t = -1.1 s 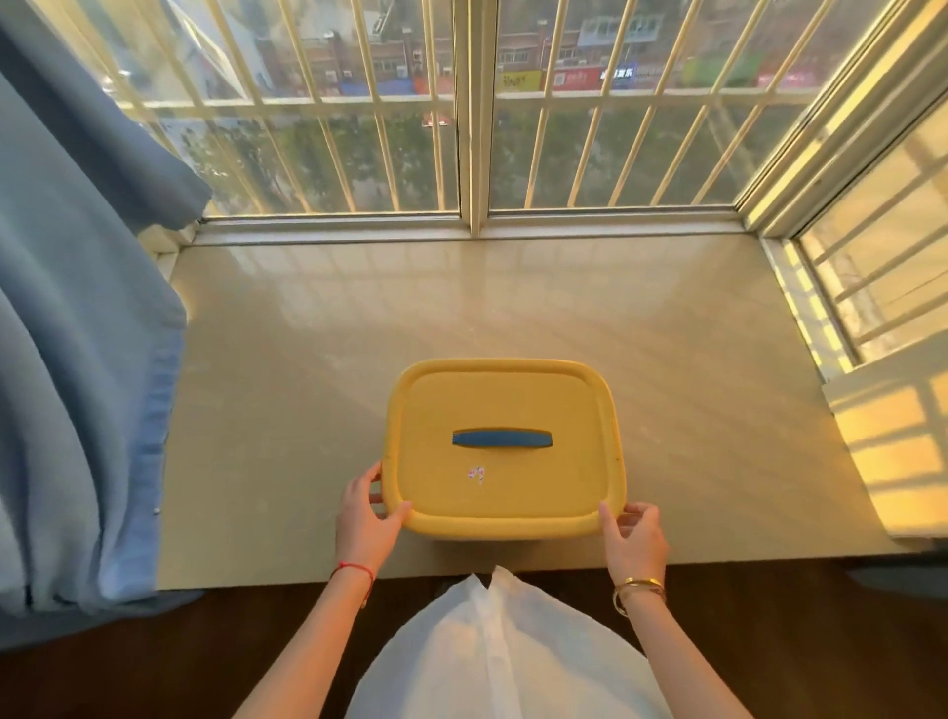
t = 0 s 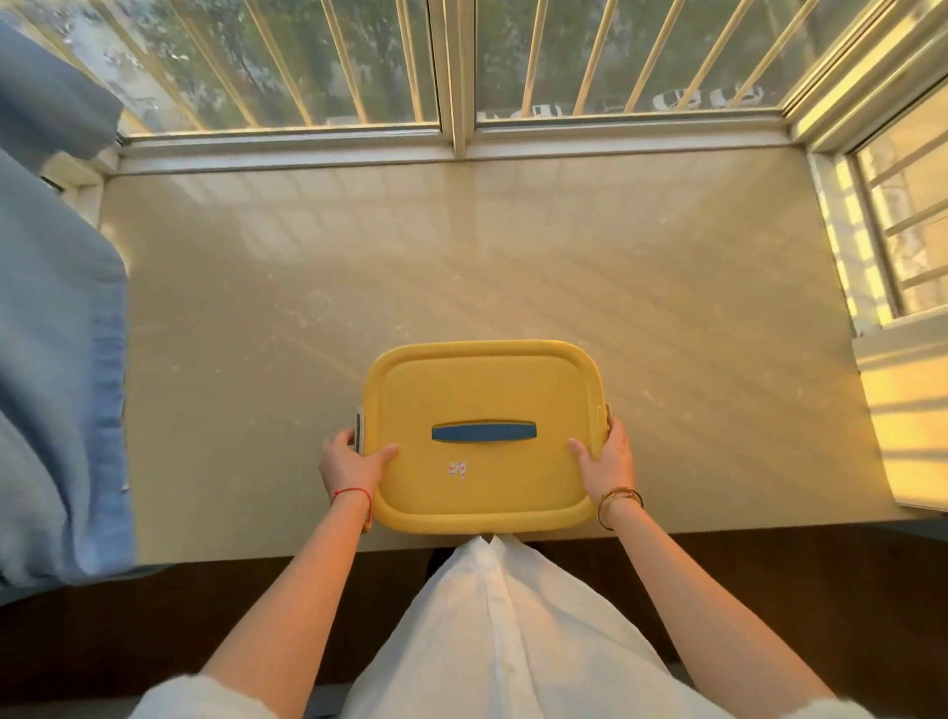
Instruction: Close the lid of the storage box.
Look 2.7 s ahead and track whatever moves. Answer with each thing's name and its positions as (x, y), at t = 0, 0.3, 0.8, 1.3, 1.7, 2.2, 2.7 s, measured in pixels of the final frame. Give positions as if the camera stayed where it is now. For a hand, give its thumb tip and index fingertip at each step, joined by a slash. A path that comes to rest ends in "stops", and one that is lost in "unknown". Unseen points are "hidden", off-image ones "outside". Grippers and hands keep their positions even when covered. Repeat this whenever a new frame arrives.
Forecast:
left hand: (399, 443)/(355, 431) (397, 444)/(358, 434) (396, 442)/(357, 431) (395, 441)/(361, 427) (428, 437)/(385, 388) (543, 470)/(529, 399) (541, 467)/(529, 397)
right hand: (569, 438)/(607, 415) (572, 437)/(607, 424) (564, 439)/(586, 382) (497, 452)/(513, 384) (516, 444)/(533, 383) (585, 447)/(604, 432) (589, 449)/(602, 438)

